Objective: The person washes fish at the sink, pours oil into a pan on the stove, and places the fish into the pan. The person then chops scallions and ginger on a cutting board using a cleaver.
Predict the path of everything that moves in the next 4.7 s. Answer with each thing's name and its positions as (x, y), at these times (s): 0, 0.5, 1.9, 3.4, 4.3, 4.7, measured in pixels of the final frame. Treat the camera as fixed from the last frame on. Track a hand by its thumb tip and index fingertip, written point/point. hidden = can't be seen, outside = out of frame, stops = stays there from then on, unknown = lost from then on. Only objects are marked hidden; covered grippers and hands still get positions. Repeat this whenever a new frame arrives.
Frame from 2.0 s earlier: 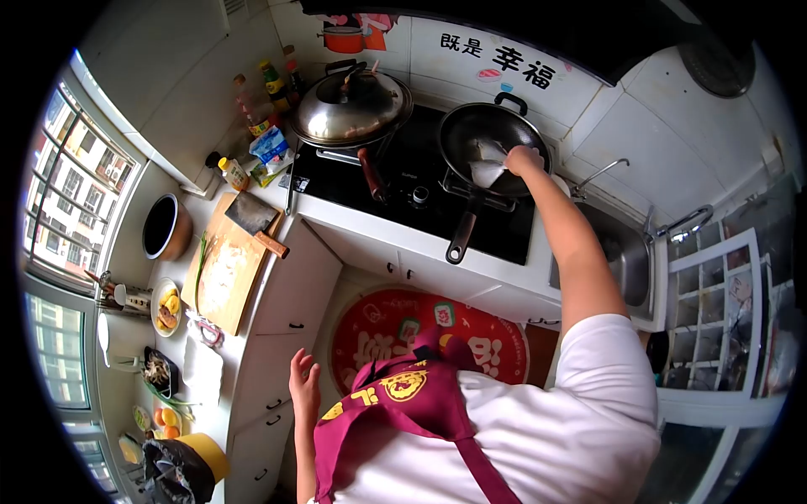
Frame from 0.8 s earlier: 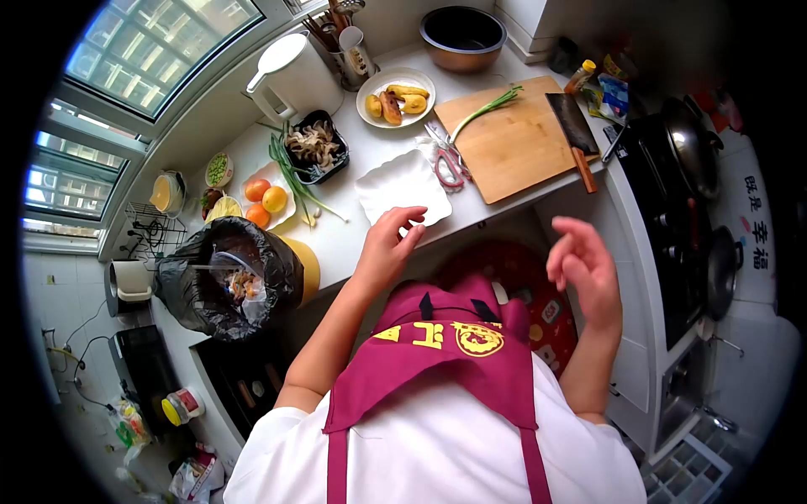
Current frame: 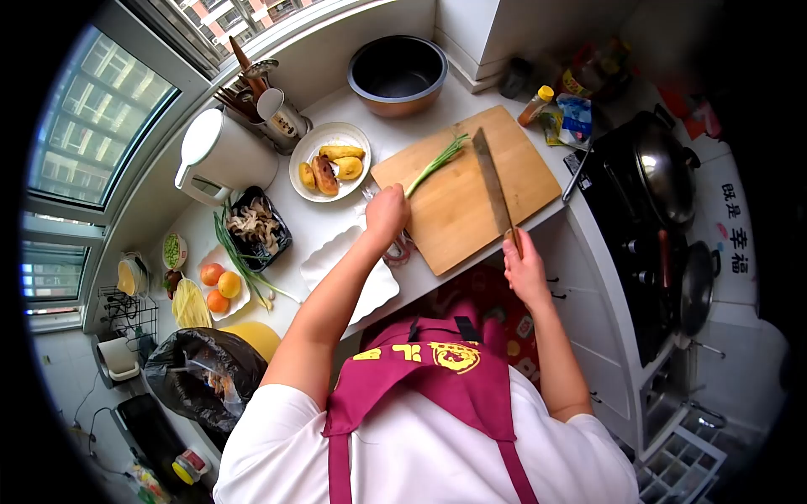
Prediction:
cleaver with wooden handle: (494, 186) (431, 198) (503, 186) (477, 184) (467, 174) (465, 169)
green scallion: (435, 164) (438, 161) (439, 156) (469, 188) (459, 191) (458, 193)
left hand: (403, 199)/(397, 198) (409, 214)/(398, 214) (433, 161)/(428, 155) (459, 195)/(456, 189) (453, 201)/(449, 197) (452, 200)/(447, 198)
right hand: (503, 241)/(508, 236) (449, 245)/(457, 232) (505, 233)/(517, 228) (490, 227)/(503, 222) (480, 221)/(492, 214) (477, 212)/(490, 207)

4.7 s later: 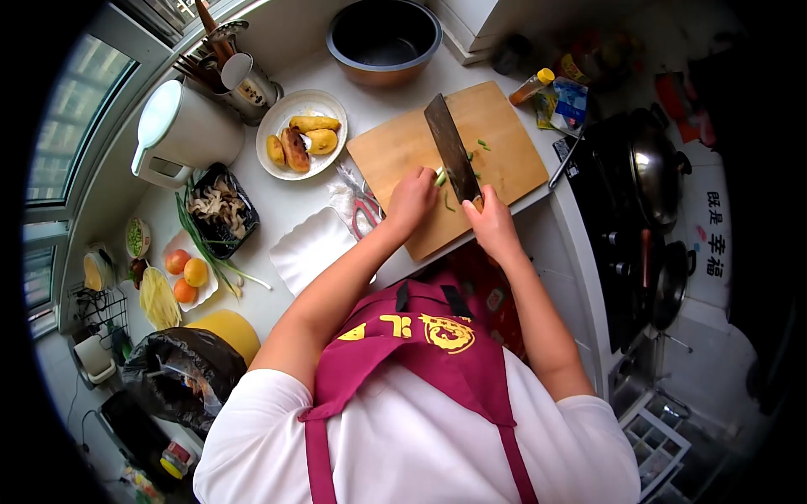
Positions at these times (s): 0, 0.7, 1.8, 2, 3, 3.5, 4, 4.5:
cleaver with wooden handle: (453, 150) (436, 171) (443, 169) (442, 177) (418, 188) (420, 186) (422, 170) (430, 204)
green scallion: (443, 175) (462, 162) stops
small piece of ginger: (237, 292) (237, 292) (231, 281) (218, 285) (418, 175) (411, 176) (412, 175) (420, 176)
left hand: (437, 183)/(431, 180) (334, 217)/(327, 205) (234, 278)/(233, 286) (222, 282)/(219, 290) (413, 179)/(416, 188) stops
right hand: (464, 200)/(478, 194) (451, 213)/(462, 213) (460, 220)/(475, 215) (461, 227)/(474, 220) (446, 249)/(451, 225) (448, 245)/(454, 221) (444, 225)/(450, 205) (461, 263)/(464, 243)

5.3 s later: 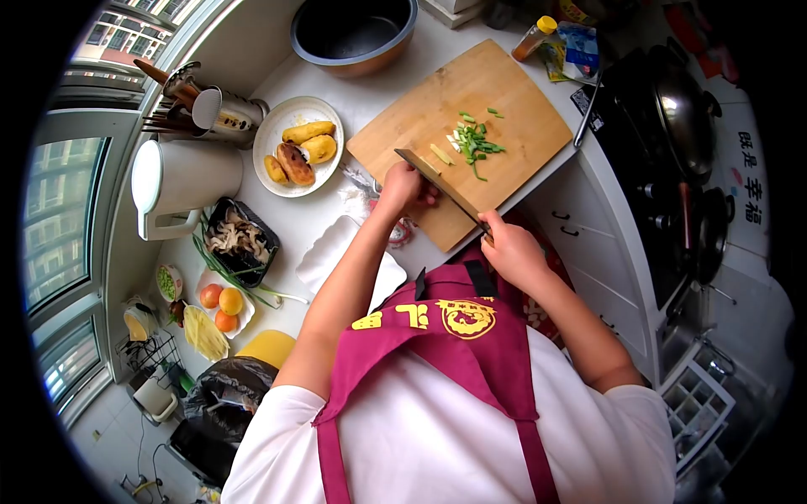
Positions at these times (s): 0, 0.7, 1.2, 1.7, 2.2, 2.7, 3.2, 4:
cleaver with wooden handle: (440, 186) (442, 180) (438, 172) (470, 138) (448, 177) (460, 150) (479, 186) (481, 141)
small piece of ginger: (436, 159) (435, 159) (438, 157) (448, 146) (453, 137) (458, 128) (464, 119) (464, 119)
garlic clove: (277, 301) (277, 301) (277, 301) (277, 301) (270, 290) (277, 300) (472, 187) hidden
left hand: (419, 169)/(432, 174) (423, 166)/(427, 180) (422, 167)/(425, 179) (443, 156)/(448, 154) (277, 289)/(270, 286) (275, 304)/(273, 301) (468, 184)/(470, 187) (422, 153)/(423, 145)
right hand: (486, 240)/(486, 219) (480, 229)/(481, 212) (475, 218)/(477, 202) (497, 200)/(505, 184) (476, 226)/(482, 217) (484, 196)/(492, 191) (512, 223)/(516, 201) (484, 189)/(488, 179)

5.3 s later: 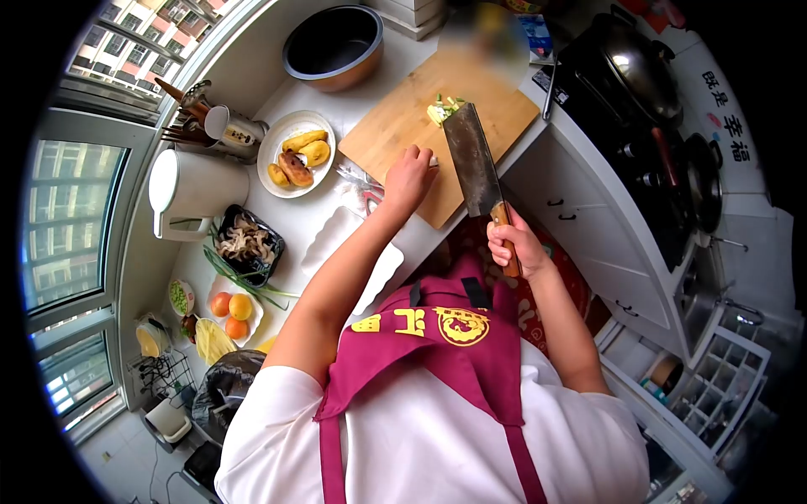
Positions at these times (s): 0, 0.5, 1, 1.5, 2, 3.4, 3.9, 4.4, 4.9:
cleaver with wooden handle: (474, 163) (482, 170) (463, 165) (455, 153) (446, 155) (455, 159) (428, 160) (440, 153) (450, 145)
garlic clove: (432, 163) (422, 146) (414, 139) (417, 132) (412, 142) (408, 143) (404, 141) (402, 132) (394, 126)
left hand: (432, 169)/(428, 159) (417, 153)/(413, 153) (408, 138)/(407, 143) (413, 139)/(412, 140) (410, 139)/(407, 142) (400, 148)/(401, 156) (398, 143)/(400, 153) (393, 140)/(398, 148) (382, 134)/(379, 136)
right hand: (495, 231)/(490, 211) (507, 241)/(496, 213) (498, 235)/(485, 206) (494, 228)/(478, 198) (494, 224)/(476, 190) (487, 225)/(475, 192) (474, 222)/(459, 188) (478, 221)/(467, 186) (489, 214)/(476, 182)

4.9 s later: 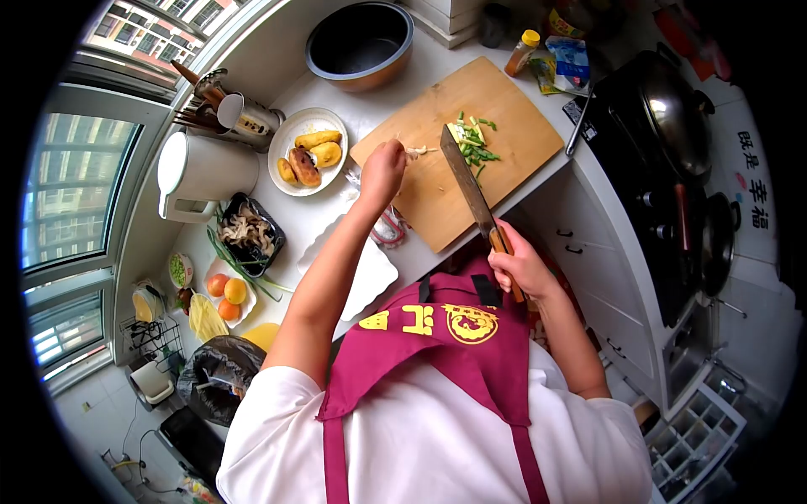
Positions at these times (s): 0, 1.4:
cleaver with wooden handle: (468, 180) (451, 158)
left hand: (402, 153)/(399, 153) (252, 210)/(247, 210)
right hand: (492, 258)/(487, 221) (487, 222)/(474, 197)

